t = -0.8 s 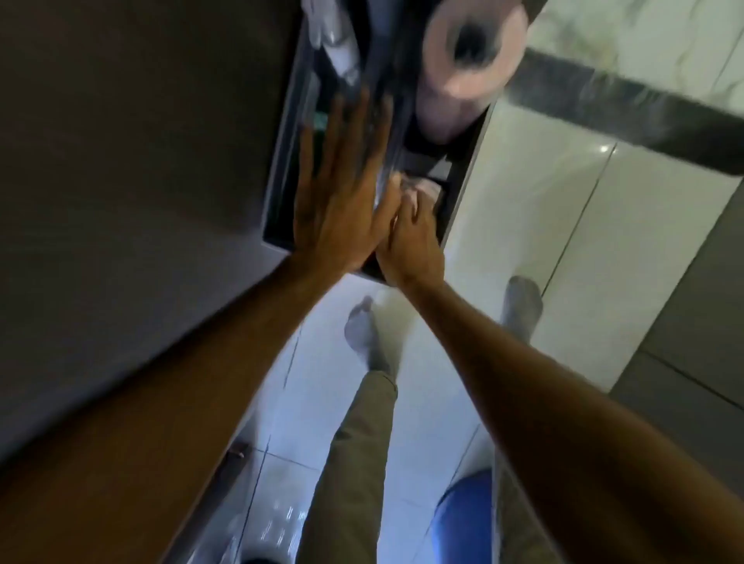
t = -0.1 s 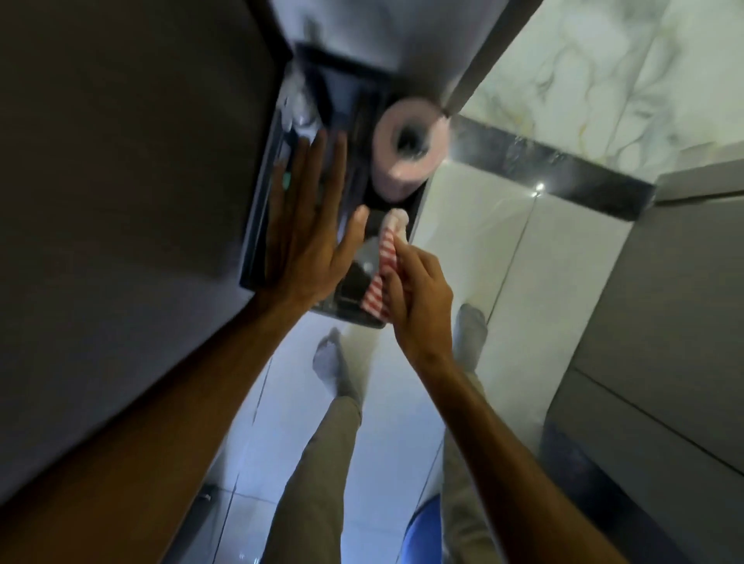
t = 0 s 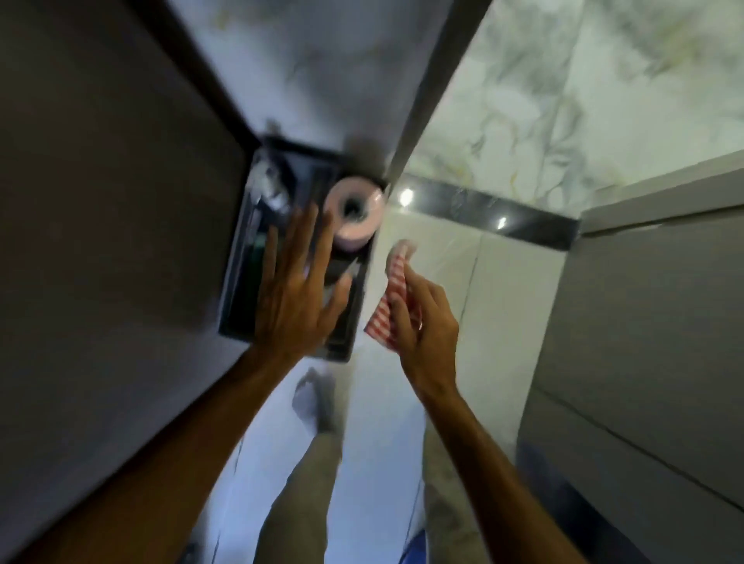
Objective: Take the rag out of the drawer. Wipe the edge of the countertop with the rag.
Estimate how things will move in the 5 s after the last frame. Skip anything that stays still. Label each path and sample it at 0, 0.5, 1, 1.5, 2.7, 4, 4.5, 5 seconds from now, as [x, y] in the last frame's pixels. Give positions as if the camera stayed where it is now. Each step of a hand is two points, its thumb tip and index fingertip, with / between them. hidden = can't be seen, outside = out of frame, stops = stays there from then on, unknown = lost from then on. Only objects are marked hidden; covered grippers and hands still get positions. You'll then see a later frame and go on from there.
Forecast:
red and white striped rag: [392, 293] [542, 216] [444, 197] [421, 203] [447, 195] [521, 209] [553, 217] [510, 223]
left hand: [347, 267]/[323, 215] [523, 244]/[492, 230] [422, 240]/[411, 223] [414, 238]/[405, 221] [414, 238]/[404, 221] [459, 245]/[457, 224] [465, 248]/[465, 226] [452, 249]/[450, 229]
right hand: [398, 298]/[404, 275] [546, 212]/[547, 200] [445, 204]/[446, 197] [422, 222]/[420, 203] [438, 216]/[445, 195] [509, 220]/[525, 200] [535, 222]/[553, 208] [497, 238]/[509, 217]

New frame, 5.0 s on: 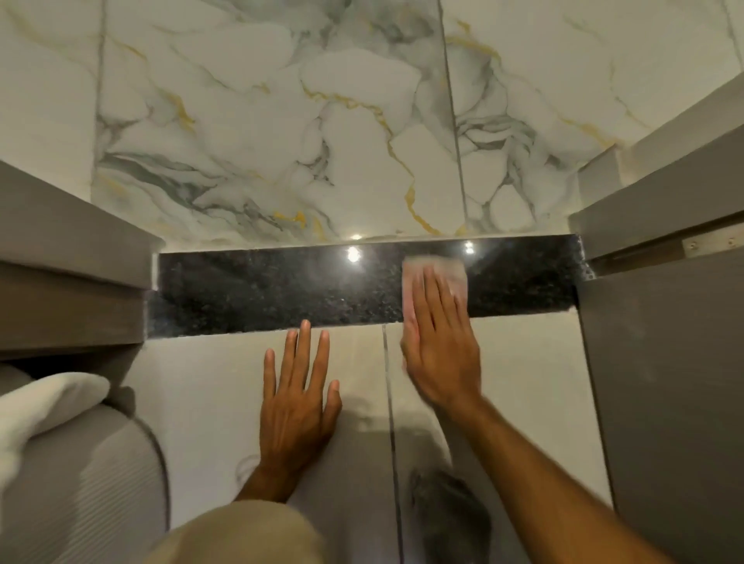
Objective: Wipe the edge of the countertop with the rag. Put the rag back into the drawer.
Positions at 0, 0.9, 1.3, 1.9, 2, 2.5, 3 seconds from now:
red and white striped rag: [434, 286] [229, 260] [244, 277] [284, 375] [307, 424] hidden hidden
left hand: [329, 381]/[316, 336] [240, 404]/[207, 370] [236, 412]/[201, 375] [225, 442]/[184, 401] [219, 512]/[174, 446] unknown
right hand: [419, 326]/[427, 275] [210, 304]/[209, 255] [233, 313]/[224, 267] [276, 409]/[286, 365] [293, 464]/[308, 396] unknown

